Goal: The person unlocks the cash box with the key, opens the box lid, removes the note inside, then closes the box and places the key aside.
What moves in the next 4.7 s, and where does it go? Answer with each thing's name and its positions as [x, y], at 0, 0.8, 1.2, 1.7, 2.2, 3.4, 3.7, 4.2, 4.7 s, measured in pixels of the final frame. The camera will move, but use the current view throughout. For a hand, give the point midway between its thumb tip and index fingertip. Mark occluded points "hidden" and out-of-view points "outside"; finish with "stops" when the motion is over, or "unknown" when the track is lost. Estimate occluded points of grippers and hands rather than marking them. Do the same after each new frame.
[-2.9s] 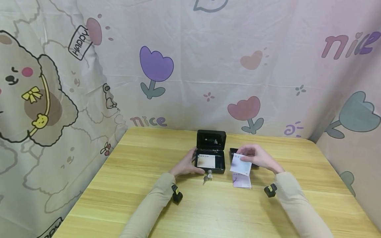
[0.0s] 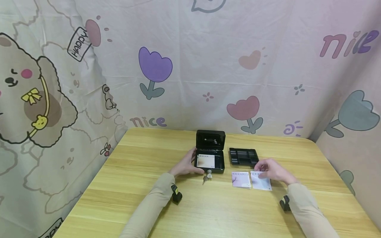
right hand: [255, 177] [254, 177] [254, 177] [255, 177] [254, 173] [238, 163] [233, 161] [223, 160] [211, 158]

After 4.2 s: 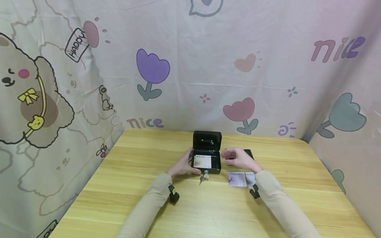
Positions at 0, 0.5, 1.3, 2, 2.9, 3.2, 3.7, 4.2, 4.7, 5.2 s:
right hand: [219, 160] [208, 158] [198, 160] [196, 161] [196, 161] [196, 161] [197, 160] [198, 157] stops

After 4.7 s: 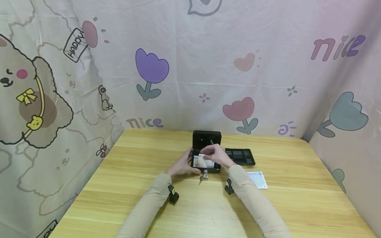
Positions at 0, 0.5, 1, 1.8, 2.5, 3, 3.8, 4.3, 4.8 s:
orange folded banknote: [206, 161] [206, 161] [208, 158] [230, 166] [263, 175] [275, 177] [277, 180] stops
right hand: [198, 156] [200, 157] [202, 154] [225, 162] [259, 169] [271, 172] [273, 175] [271, 177] [270, 179]

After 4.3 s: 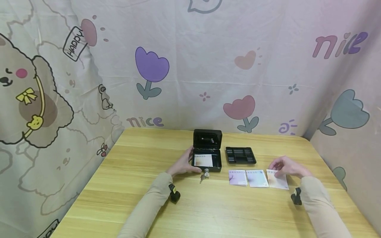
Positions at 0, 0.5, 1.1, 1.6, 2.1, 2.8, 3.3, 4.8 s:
right hand: [272, 176] [271, 177] [271, 177] [263, 171] [235, 158] [200, 158] stops

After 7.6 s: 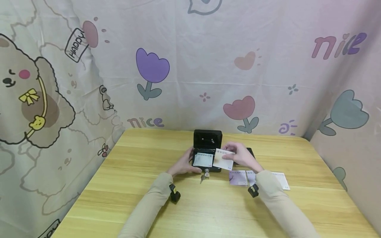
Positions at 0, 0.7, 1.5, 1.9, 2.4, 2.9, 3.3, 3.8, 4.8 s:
orange folded banknote: [224, 159] [253, 168] [278, 172] [289, 172] [297, 176] [301, 179] [300, 179] [298, 181] [298, 182]
right hand: [219, 155] [248, 164] [274, 169] [283, 169] [292, 173] [297, 176] [297, 176] [295, 178] [293, 179]

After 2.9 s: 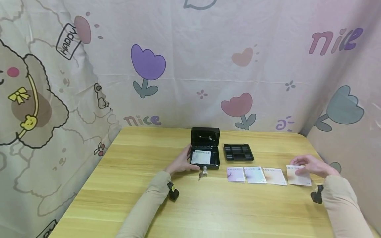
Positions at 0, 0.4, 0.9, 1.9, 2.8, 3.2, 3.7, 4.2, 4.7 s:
right hand: [294, 172] [294, 172] [292, 174] [290, 175] [280, 170] [264, 165] [238, 159] [209, 158] [198, 156]

